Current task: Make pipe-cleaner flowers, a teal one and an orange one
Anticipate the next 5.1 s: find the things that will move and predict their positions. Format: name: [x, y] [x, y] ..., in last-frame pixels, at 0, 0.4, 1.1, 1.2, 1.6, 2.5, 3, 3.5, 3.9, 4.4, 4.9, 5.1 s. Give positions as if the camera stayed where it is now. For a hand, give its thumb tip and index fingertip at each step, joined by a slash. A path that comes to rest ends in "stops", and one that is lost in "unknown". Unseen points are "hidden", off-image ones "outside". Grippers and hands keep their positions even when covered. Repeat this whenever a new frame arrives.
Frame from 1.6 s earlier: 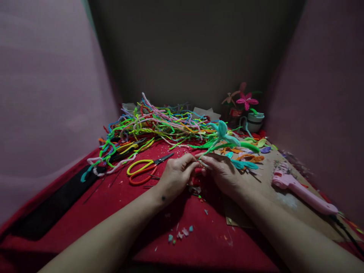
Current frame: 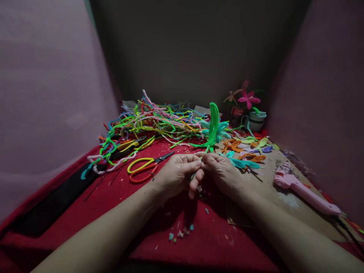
teal pipe-cleaner flower with green leaf: [213, 135] [216, 132] [219, 135] [216, 130] [217, 129] [219, 149] [218, 149] [217, 149] stops
scissors with yellow and red handles: [148, 166] [148, 166] [148, 166] [148, 166] [148, 166] [153, 163] [145, 154] [168, 178] [175, 191] [174, 192] [178, 189] [179, 189]
white spool with holes: hidden [206, 168] hidden hidden hidden [214, 172] stops
left hand: [205, 164]/[204, 173] [201, 161]/[200, 172] [204, 162]/[202, 169] [202, 159]/[201, 166] [195, 154]/[198, 160] [155, 162]/[153, 165] [136, 156]/[138, 158] [180, 195]/[165, 196] [189, 210]/[179, 210] [185, 212]/[177, 206] [185, 201]/[182, 200] [185, 198]/[181, 198]
right hand: [204, 155]/[199, 166] [205, 158]/[199, 153] [202, 156]/[204, 163] [202, 156]/[202, 163] [204, 156]/[198, 156] [207, 161]/[202, 164] [206, 162]/[202, 164] [207, 166]/[203, 164] [207, 166]/[203, 164] [207, 165]/[203, 163] [207, 165]/[206, 171] [207, 165]/[207, 172]

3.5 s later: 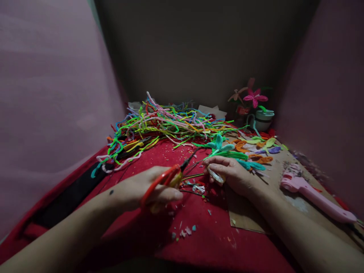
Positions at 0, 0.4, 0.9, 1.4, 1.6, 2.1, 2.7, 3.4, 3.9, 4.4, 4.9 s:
scissors with yellow and red handles: [169, 180] [176, 193] [176, 194] [179, 191] [180, 191] [168, 195] [150, 177] [154, 169] stops
white spool with holes: [216, 176] [216, 176] [216, 176] [216, 176] [216, 175] [217, 175] [218, 175] [223, 167] [220, 169] stops
left hand: [182, 196]/[167, 197] [190, 212]/[180, 211] [186, 213]/[178, 207] [187, 202]/[184, 200] [187, 199]/[183, 198] [170, 197]/[164, 201] [175, 158]/[171, 160] [204, 162]/[197, 168] [206, 170]/[200, 177] [205, 174]/[206, 173] [205, 162]/[200, 167]
right hand: [209, 167]/[205, 165] [209, 168]/[206, 165] [209, 167]/[206, 164] [209, 167]/[208, 172] [210, 166]/[210, 173] [212, 165]/[206, 169] [212, 167]/[207, 172] [219, 158]/[211, 160] [216, 159]/[206, 159] [214, 162]/[205, 164] [213, 164]/[207, 162]

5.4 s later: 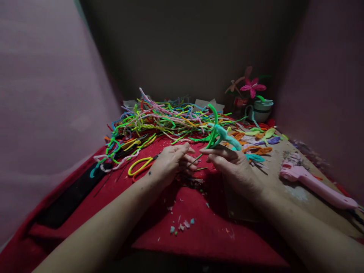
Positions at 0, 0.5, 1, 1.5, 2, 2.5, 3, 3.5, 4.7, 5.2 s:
teal pipe-cleaner flower with green leaf: [218, 137] [219, 137] [217, 138] [217, 136] [215, 136] [200, 135] [194, 135] stops
left hand: [193, 145]/[195, 156] [197, 160]/[198, 157] [199, 160]/[196, 164] [198, 160]/[200, 154] [203, 164]/[201, 170] [186, 152]/[186, 154] [203, 160]/[204, 157] [202, 161]/[200, 163] [205, 161]/[201, 167] [203, 157]/[199, 164]
right hand: [210, 158]/[203, 153] [211, 153]/[204, 152] [210, 157]/[203, 155] [211, 153]/[203, 151] [210, 155]/[202, 153] [208, 156]/[200, 152] [201, 167]/[192, 165] [202, 168]/[192, 167] [201, 168]/[193, 155] [201, 165]/[199, 152]

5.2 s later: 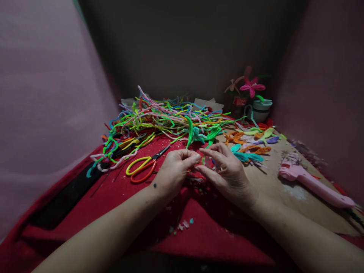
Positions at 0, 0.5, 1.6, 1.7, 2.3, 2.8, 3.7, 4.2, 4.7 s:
teal pipe-cleaner flower with green leaf: [194, 134] [194, 134] [206, 124] [209, 126] [198, 154] [196, 153] [205, 129] [229, 109] [257, 113]
white spool with holes: hidden [219, 175] hidden hidden [246, 191] stops
left hand: [203, 156]/[199, 164] [205, 167]/[203, 168] [195, 156]/[194, 156] [193, 151]/[192, 148] [193, 151]/[183, 165] [180, 138]/[179, 141] [200, 162]/[203, 167] [199, 157]/[197, 165] [195, 158]/[193, 167]
right hand: [201, 165]/[199, 151] [206, 168]/[199, 163] [196, 145]/[197, 156] [197, 148]/[197, 157] [203, 164]/[196, 176] [206, 163]/[200, 177] [199, 152]/[201, 158] [215, 137]/[218, 147] [250, 125]/[255, 128]

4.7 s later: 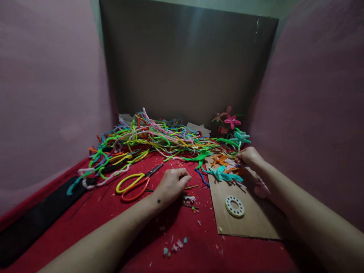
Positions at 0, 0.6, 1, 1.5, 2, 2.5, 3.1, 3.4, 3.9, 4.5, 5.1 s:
wire stem with pale pink stamens: [187, 198] [187, 198] [187, 198] [187, 198] [179, 196] [189, 180] [193, 177] [194, 178] [196, 178] [197, 192] [201, 201]
left hand: [191, 176]/[189, 185] [183, 163]/[180, 173] [181, 168]/[176, 174] [176, 195]/[178, 199] [174, 175]/[175, 176] [181, 184]/[181, 186] [192, 182]/[189, 186] [195, 185]/[191, 191] [197, 189]/[193, 192] [189, 170]/[186, 175] [132, 190]/[134, 190]
right hand: [232, 150]/[237, 153] [217, 147]/[215, 156] [213, 166]/[209, 163] [197, 188]/[191, 187] [190, 196]/[185, 196] [197, 179]/[195, 175] [198, 173]/[195, 172] [201, 172]/[198, 170] [201, 171]/[201, 167] [201, 170]/[196, 169] [199, 175]/[196, 174]

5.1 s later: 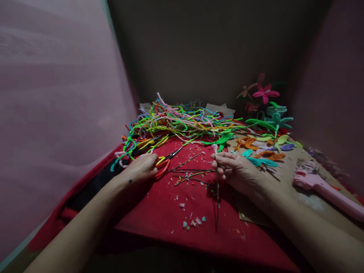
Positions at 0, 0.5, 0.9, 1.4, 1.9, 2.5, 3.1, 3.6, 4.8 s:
scissors with yellow and red handles: [161, 164] [180, 172] [185, 170] [186, 171] [186, 172] [186, 172] [170, 151] [165, 155] [165, 155]
wire stem with pale pink stamens: [217, 184] [217, 179] [217, 181] [215, 181] [218, 185] [222, 187] [207, 174] [219, 157] [224, 150]
left hand: [154, 169]/[156, 170] [177, 176]/[176, 177] [177, 175]/[177, 176] [181, 183]/[177, 175] [180, 184]/[177, 178] [179, 183]/[178, 176] [174, 155]/[170, 156] [221, 159]/[217, 165] [227, 154]/[225, 161]
right hand: [215, 158]/[213, 157] [216, 158]/[211, 154] [216, 160]/[214, 159] [213, 163]/[214, 162] [214, 164]/[215, 162] [216, 164]/[214, 159] [214, 161]/[215, 160] [222, 153]/[221, 155] [226, 149]/[223, 155]

